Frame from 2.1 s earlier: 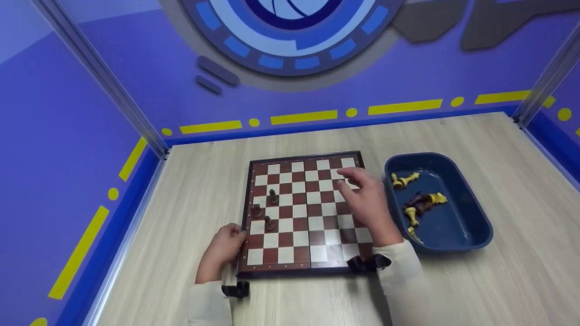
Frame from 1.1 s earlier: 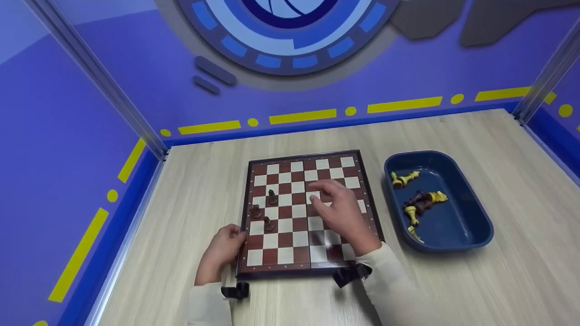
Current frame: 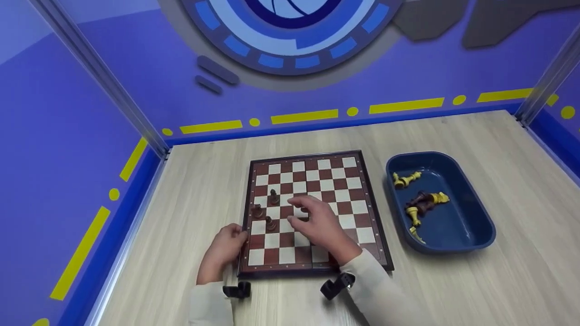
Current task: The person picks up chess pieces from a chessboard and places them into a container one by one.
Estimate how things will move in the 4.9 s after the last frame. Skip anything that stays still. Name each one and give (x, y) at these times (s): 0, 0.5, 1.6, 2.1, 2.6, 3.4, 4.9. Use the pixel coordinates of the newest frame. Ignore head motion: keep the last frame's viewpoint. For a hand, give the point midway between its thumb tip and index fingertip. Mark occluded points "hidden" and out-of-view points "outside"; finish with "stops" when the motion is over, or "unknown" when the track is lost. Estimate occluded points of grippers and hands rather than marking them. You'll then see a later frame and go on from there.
dark brown chess pawn: (270, 224) (270, 224) (270, 225) (275, 221) (289, 216) (304, 210) (343, 189)
right hand: (291, 212) (279, 218) (270, 222) (275, 219) (290, 214) (306, 208) (347, 185)

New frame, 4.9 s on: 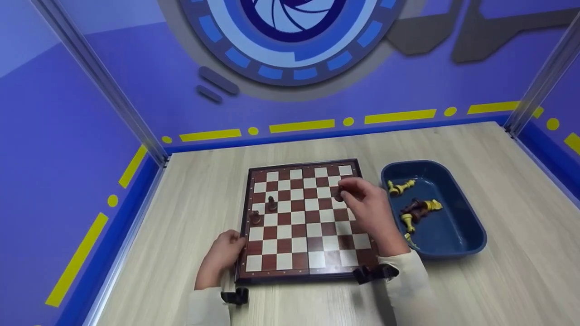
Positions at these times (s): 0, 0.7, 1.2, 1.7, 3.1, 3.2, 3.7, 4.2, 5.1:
dark brown chess pawn: (339, 196) (358, 187) (373, 182) (384, 181) hidden hidden hidden (406, 197) (406, 197)
right hand: (343, 191) (364, 183) (379, 178) (391, 176) (393, 179) (389, 178) (369, 180) (342, 181) (295, 191)

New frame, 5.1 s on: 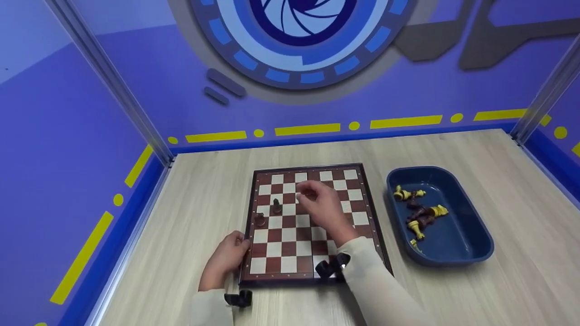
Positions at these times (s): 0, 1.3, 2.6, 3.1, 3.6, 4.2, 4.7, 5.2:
dark brown chess bishop: (276, 206) (276, 205) (287, 206) (299, 208) (313, 207) (337, 195) (354, 189) (375, 184)
right hand: (300, 194) (275, 203) (288, 204) (301, 206) (315, 205) (341, 193) (358, 186) (380, 181)

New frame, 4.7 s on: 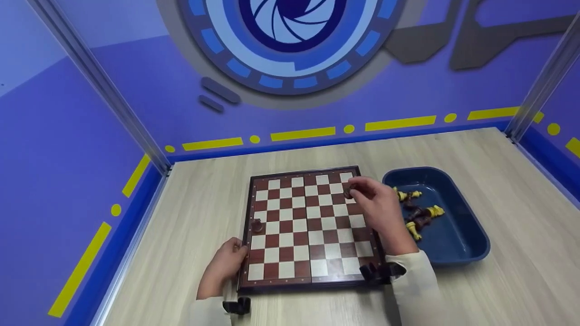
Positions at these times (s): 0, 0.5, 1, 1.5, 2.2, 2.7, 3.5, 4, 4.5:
dark brown chess bishop: (349, 192) (369, 186) (386, 186) (398, 188) hidden hidden (413, 201) stops
right hand: (353, 189) (375, 183) (391, 182) (403, 182) (407, 181) (392, 182) (348, 192) (322, 201) (300, 207)

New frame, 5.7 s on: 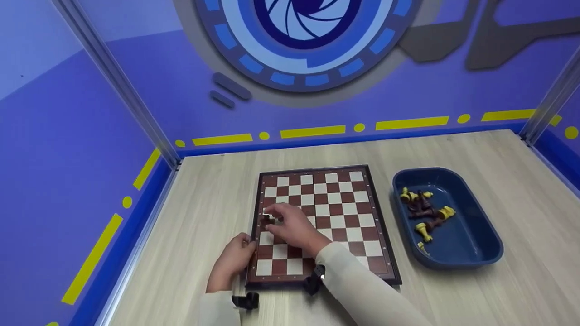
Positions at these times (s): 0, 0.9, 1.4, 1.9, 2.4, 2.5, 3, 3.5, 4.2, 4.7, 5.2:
dark brown chess rook: (266, 221) (264, 222) (267, 215) (275, 215) (284, 214) (287, 214) (300, 211) (315, 207) (338, 203) (357, 201) (380, 195)
right hand: (268, 222) (264, 220) (267, 216) (274, 216) (284, 214) (287, 213) (300, 210) (315, 206) (340, 203) (359, 200) (380, 195)

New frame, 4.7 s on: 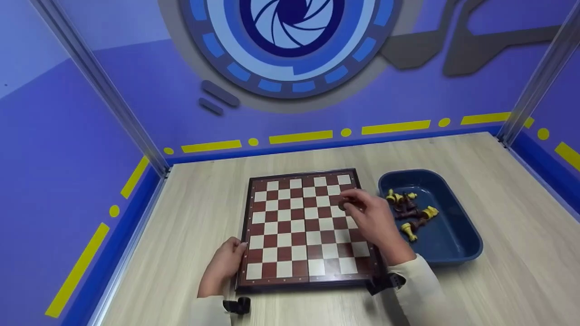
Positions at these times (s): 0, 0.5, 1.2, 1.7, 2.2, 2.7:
dark brown chess rook: (343, 203) (365, 197) (392, 191) (400, 192) stops
right hand: (346, 202) (366, 196) (395, 191) (402, 193) stops

